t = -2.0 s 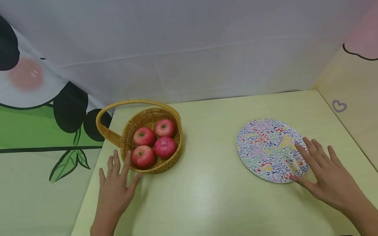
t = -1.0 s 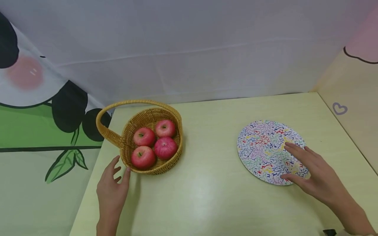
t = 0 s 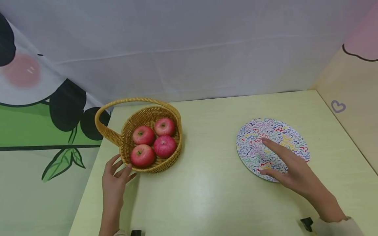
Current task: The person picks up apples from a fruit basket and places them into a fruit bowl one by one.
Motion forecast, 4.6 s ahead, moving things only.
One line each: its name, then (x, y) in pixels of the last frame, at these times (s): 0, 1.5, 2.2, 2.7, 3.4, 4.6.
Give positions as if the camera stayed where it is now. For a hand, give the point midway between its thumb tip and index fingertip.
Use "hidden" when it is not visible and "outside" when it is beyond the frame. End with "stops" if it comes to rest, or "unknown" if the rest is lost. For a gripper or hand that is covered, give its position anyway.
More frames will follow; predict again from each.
right hand: (256, 158) (207, 147) (183, 145) (169, 143) (160, 142) (155, 148)

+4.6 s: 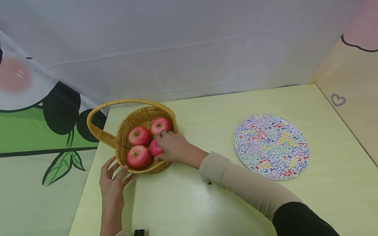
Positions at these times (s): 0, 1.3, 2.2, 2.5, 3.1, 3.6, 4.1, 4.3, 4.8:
dark pink streaked apple: (159, 147) (159, 147) (158, 143) (159, 143) (174, 142) (186, 139) (205, 132) (212, 130) (226, 125)
right hand: (151, 149) (152, 147) (151, 141) (153, 143) (168, 143) (181, 140) (199, 134) (206, 131) (219, 125)

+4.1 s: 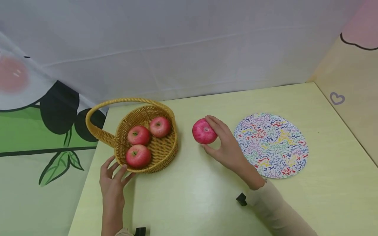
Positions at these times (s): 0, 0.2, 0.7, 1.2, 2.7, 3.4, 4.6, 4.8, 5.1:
dark pink streaked apple: (204, 131) (211, 129) (226, 124) (240, 120) (275, 122) stops
right hand: (198, 133) (205, 130) (219, 124) (233, 120) (269, 119) (270, 120) (268, 112) (263, 114) (250, 117)

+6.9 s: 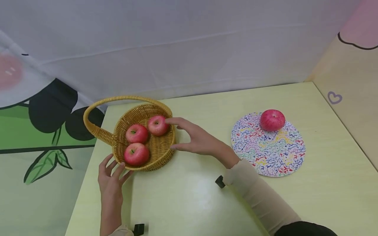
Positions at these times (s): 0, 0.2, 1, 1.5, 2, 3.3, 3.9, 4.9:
red apple with green stem: (136, 155) (136, 155) (136, 155) (136, 155) (136, 155) (135, 154) (136, 155) (141, 148)
right hand: (163, 136) (155, 138) (139, 147) (137, 149) (135, 149) (128, 153) (130, 153) (135, 148)

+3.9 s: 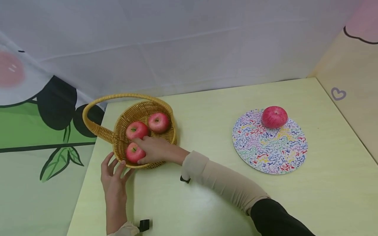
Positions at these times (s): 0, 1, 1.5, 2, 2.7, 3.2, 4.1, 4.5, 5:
red apple with green stem: (137, 153) (141, 147) (146, 144) (160, 141) (172, 137) (181, 134) (209, 123) (223, 121) (238, 121)
right hand: (130, 152) (135, 147) (138, 144) (153, 141) (167, 137) (176, 134) (205, 123) (217, 121) (233, 120)

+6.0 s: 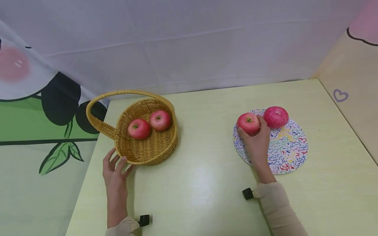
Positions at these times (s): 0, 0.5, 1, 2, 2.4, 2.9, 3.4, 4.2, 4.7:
right hand: (243, 123) (243, 123) (243, 123) (238, 117) (224, 120) (209, 128) (189, 135) (150, 133) (133, 129)

